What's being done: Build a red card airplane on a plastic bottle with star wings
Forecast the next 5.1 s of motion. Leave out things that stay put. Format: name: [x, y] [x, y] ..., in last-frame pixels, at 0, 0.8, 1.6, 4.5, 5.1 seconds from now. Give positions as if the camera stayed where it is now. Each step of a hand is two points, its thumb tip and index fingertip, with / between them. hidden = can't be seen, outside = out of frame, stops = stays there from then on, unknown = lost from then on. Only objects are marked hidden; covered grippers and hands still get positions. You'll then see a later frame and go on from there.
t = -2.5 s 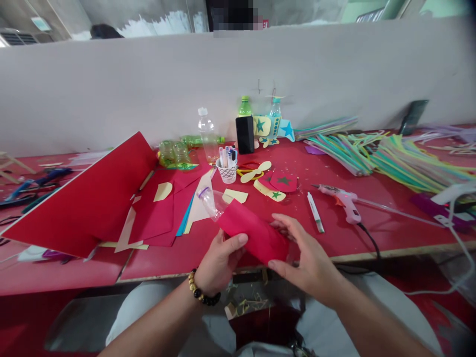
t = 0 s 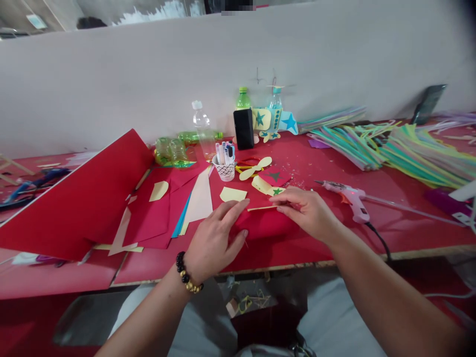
red card wing with green star: [266, 210] [258, 218] [255, 215] [245, 219] [245, 222]
pink hot glue gun: [352, 199] [352, 199] [352, 199] [320, 255] [284, 264]
left hand: [243, 229]/[249, 202] [246, 229]/[248, 209] [246, 232]/[248, 210] [252, 244]/[245, 215] [255, 249]/[244, 219]
right hand: [278, 204]/[270, 202] [274, 207]/[265, 203] [270, 206]/[262, 204] [317, 262]/[300, 234] [292, 279]/[281, 244]

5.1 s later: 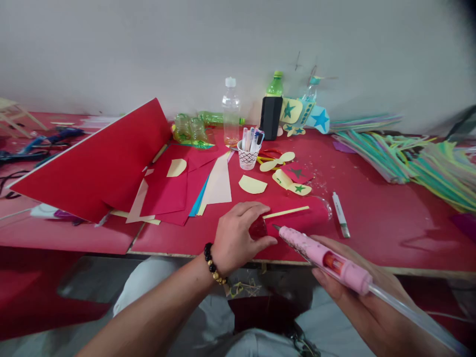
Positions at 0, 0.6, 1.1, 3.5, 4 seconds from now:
pink hot glue gun: [329, 261] [327, 257] [332, 254] [339, 255] [324, 258]
right hand: [321, 276]/[311, 240] [319, 269]/[311, 235] [327, 268]/[321, 234] [333, 268]/[326, 235] [324, 265]/[316, 231]

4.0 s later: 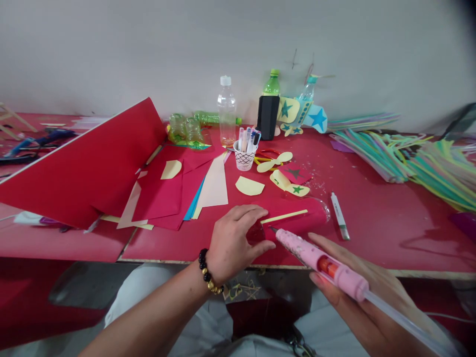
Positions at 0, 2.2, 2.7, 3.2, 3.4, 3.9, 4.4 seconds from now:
pink hot glue gun: [324, 265] [385, 250] [387, 216] [380, 201] [375, 204] [380, 207] [380, 207]
right hand: [324, 272]/[315, 236] [367, 265]/[353, 238] [374, 216]/[372, 228] [380, 199]/[378, 214] [378, 198]/[381, 217] [310, 204]/[300, 202] [305, 208]/[298, 211]

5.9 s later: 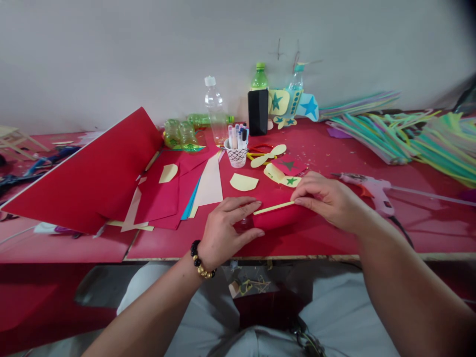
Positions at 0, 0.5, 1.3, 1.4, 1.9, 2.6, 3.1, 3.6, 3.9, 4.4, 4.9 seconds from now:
left hand: [264, 232]/[263, 204] [264, 232]/[263, 205] [263, 230]/[269, 207] [262, 230]/[268, 207] [260, 227]/[268, 205] [260, 226]/[268, 205] [261, 226]/[272, 207] [261, 226]/[272, 208] [261, 226]/[277, 208] [267, 222]/[283, 208] [258, 221]/[279, 210]
right hand: [296, 197]/[293, 204] [295, 201]/[294, 207] [295, 200]/[293, 206] [294, 200]/[294, 205] [293, 199]/[295, 205] [293, 197]/[284, 207] [293, 198]/[285, 209] stops

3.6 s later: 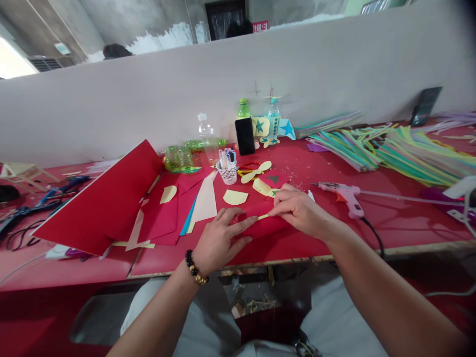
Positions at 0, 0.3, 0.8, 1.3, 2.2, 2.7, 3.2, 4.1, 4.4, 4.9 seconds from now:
plastic bottle wrapped in red card: [264, 226] [265, 225] [267, 225] [266, 227] [263, 227] [259, 220] [259, 217] [273, 202] [271, 201] [270, 203]
red card wing with green star: [263, 217] [263, 217] [267, 217] [265, 218] [259, 220] [255, 210] [257, 228] [254, 221] [252, 224] [250, 224]
left hand: [249, 235]/[258, 218] [249, 234]/[260, 217] [253, 231]/[266, 217] [245, 230]/[262, 219] [240, 236]/[251, 223] [228, 239]/[232, 211] [216, 230]/[226, 204] [239, 211]/[252, 196] [249, 205]/[236, 207] [252, 206]/[233, 193]
right hand: [275, 208]/[269, 218] [276, 208]/[270, 219] [275, 208]/[270, 219] [275, 209]/[269, 220] [275, 210]/[269, 220] [288, 217]/[281, 189] [282, 230]/[278, 206] [294, 218]/[299, 199] [292, 222]/[301, 201] [287, 227]/[298, 202]

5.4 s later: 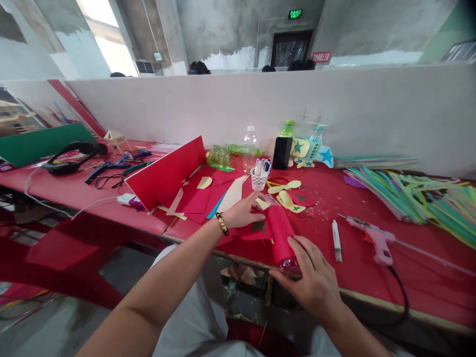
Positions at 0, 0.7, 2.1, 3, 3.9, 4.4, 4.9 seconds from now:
plastic bottle wrapped in red card: [282, 234] [277, 232] [274, 233] [267, 227] [262, 220] [263, 225] [270, 229]
red card wing with green star: [257, 227] [253, 221] [251, 221] [245, 219] [243, 205] [248, 204] [263, 206]
red card wing with green star: [301, 198] [301, 198] [301, 198] [301, 198] [301, 198] [320, 197] [289, 265]
left hand: [266, 217]/[267, 202] [279, 267]/[275, 227] [236, 216]/[237, 197] [273, 272]/[275, 239] [253, 257]/[265, 237] [243, 256]/[260, 234] [248, 252]/[260, 240]
right hand: [276, 268]/[288, 237] [272, 270]/[281, 241] [266, 274]/[279, 238] [277, 270]/[273, 244] [304, 197]/[307, 194] [333, 183]/[335, 182] [290, 239]/[295, 234]

